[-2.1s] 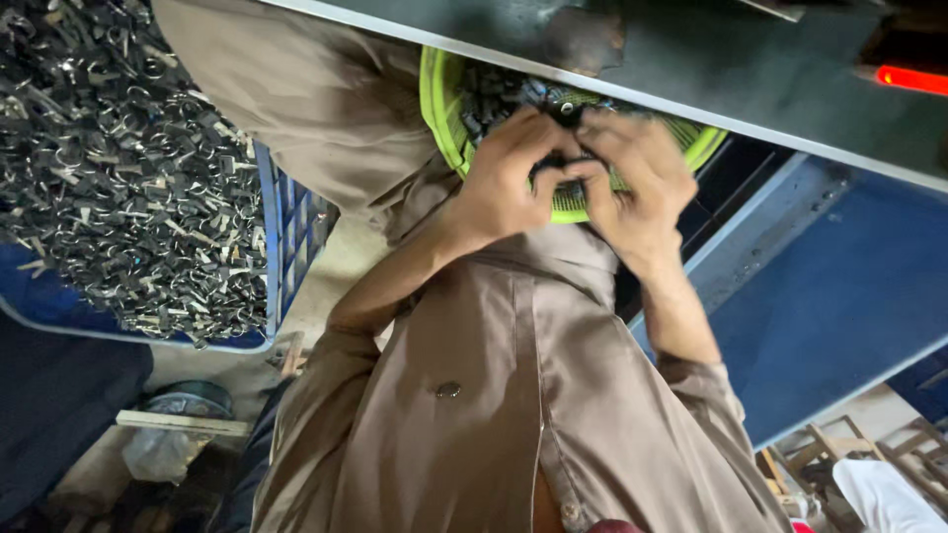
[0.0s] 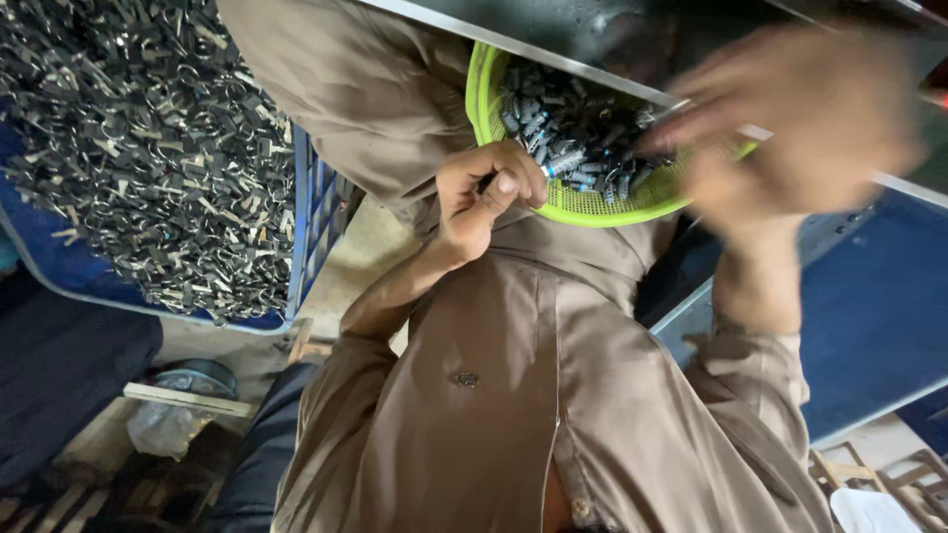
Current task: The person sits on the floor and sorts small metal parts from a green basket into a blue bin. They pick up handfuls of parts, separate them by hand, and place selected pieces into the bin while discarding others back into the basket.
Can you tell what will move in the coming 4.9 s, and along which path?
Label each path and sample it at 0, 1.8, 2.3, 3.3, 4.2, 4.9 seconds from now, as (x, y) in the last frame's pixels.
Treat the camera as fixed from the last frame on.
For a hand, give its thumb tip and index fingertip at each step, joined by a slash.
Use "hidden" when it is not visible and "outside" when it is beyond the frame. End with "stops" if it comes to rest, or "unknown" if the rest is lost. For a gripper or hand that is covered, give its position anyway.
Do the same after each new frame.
small gray and blue part: hidden hidden (582, 169) (696, 104) hidden hidden
small gray and blue part: hidden hidden hidden hidden (576, 165) (599, 167)
left hand: (511, 174)/(524, 192) (622, 139)/(633, 100) (555, 174)/(552, 158) (509, 135)/(518, 124) (555, 169)/(555, 154) (386, 268)/(399, 255)

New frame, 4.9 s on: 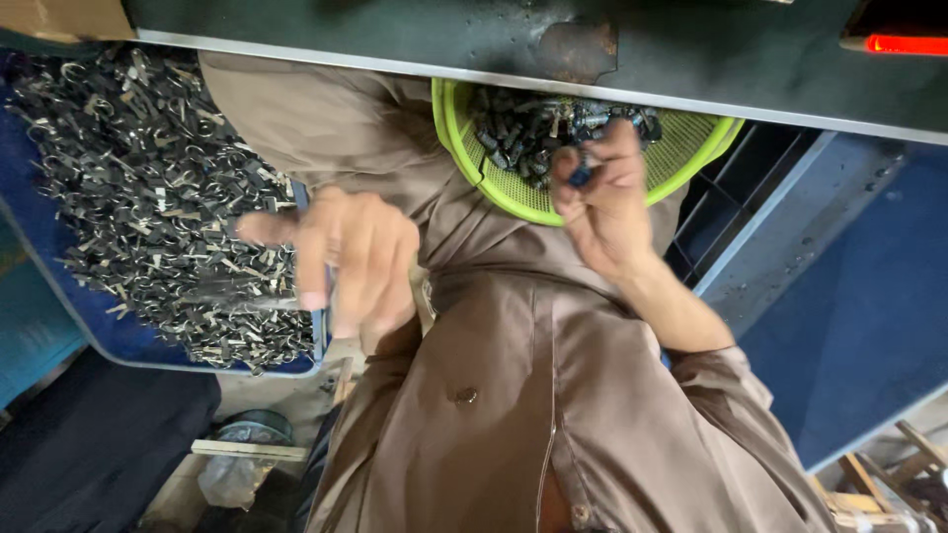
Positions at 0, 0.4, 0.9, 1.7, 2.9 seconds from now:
left hand: (377, 298)/(387, 284) (554, 157)/(552, 148) (624, 124)/(622, 100) (541, 173)/(524, 162) (564, 165)/(561, 175)

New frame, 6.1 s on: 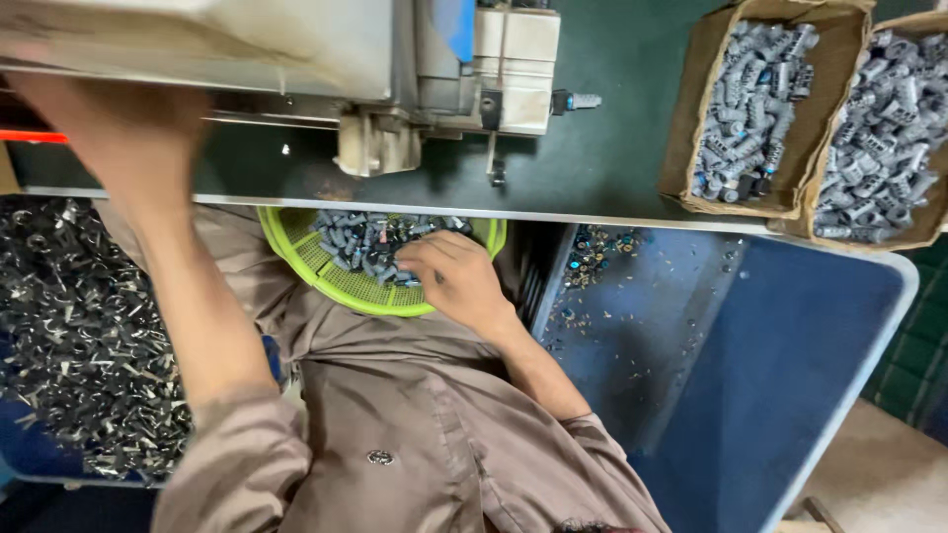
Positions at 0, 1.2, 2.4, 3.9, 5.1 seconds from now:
left hand: (131, 23)/(133, 32) (372, 274)/(373, 236) (352, 243)/(344, 228) (321, 235)/(322, 244) (370, 271)/(369, 265)
right hand: (412, 267)/(404, 258) (642, 252)/(661, 245) (355, 241)/(361, 232) (268, 50)/outside (405, 256)/(423, 244)

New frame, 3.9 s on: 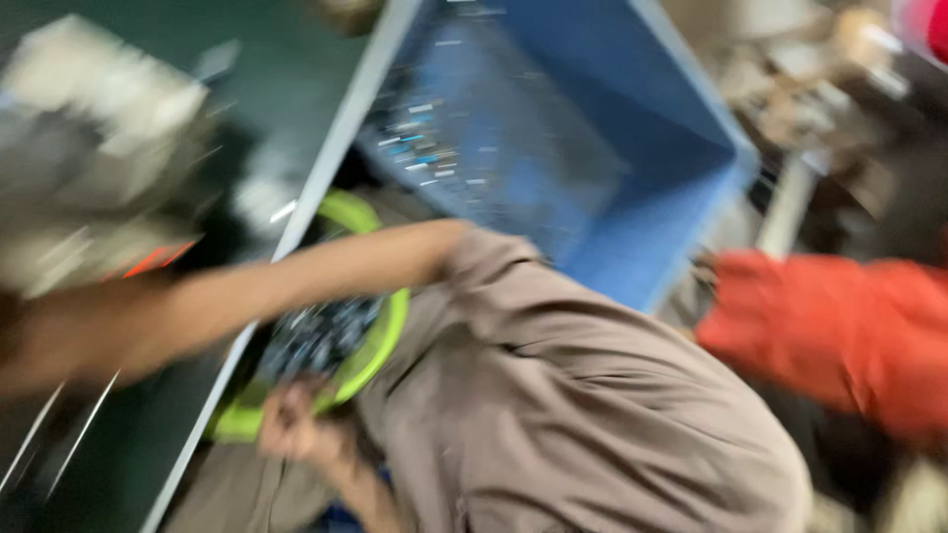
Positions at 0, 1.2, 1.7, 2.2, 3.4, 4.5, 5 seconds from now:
small gray and blue part: hidden (343, 317) (183, 233) hidden hidden hidden hidden
left hand: (295, 385)/(307, 388) (349, 346)/(341, 345) (334, 463)/(346, 414) (338, 364)/(335, 360) (308, 497)/(281, 498) (364, 346)/(343, 341) (329, 510)/outside
right hand: (33, 365)/outside (351, 309)/(344, 286) (205, 229)/(200, 221) unknown

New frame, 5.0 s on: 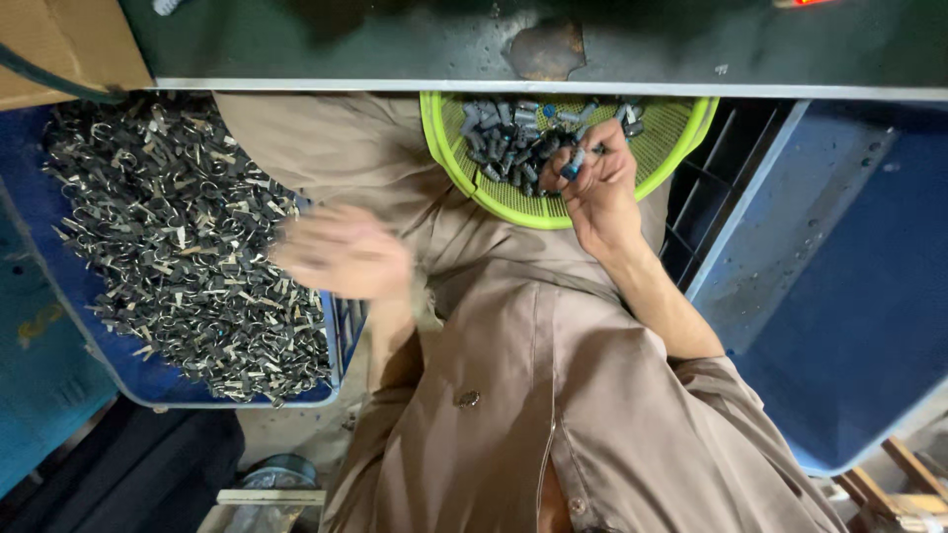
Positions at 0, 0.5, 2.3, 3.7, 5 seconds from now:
small gray and blue part: (573, 163) (549, 176) hidden hidden hidden
left hand: (362, 228)/(324, 208) (519, 183)/(531, 177) (451, 152)/(455, 144) (536, 169)/(528, 158) (487, 182)/(500, 189)
right hand: (577, 165)/(592, 145) (548, 174)/(569, 165) (659, 47)/(642, 52) (559, 157)/(583, 142) (654, 26)/(660, 14)

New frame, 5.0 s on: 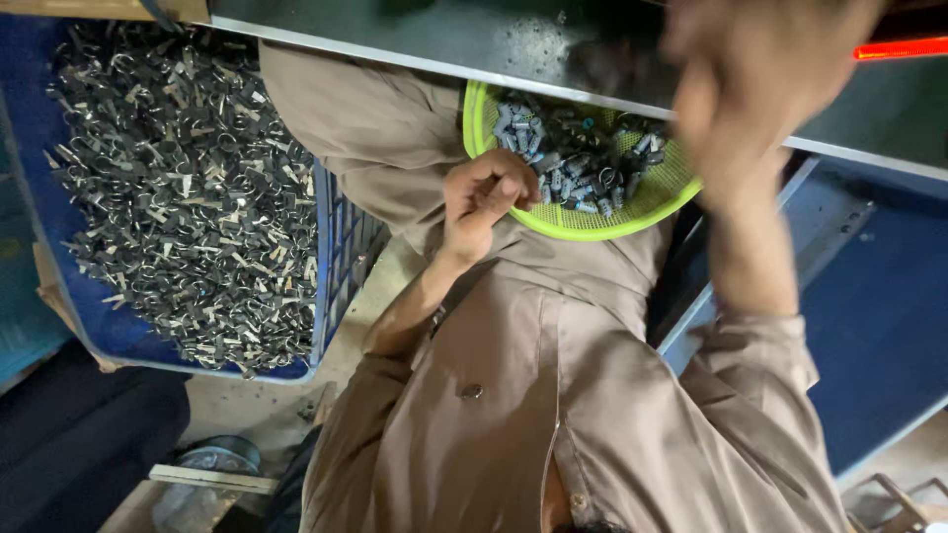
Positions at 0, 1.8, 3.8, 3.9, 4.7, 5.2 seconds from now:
left hand: (511, 181)/(519, 191) (592, 191)/(601, 164) (516, 205)/(525, 217) (513, 205)/(523, 216) (537, 210)/(558, 196) (535, 210)/(535, 191)
right hand: (695, 62)/(701, 52) (658, 84)/(645, 86) unknown

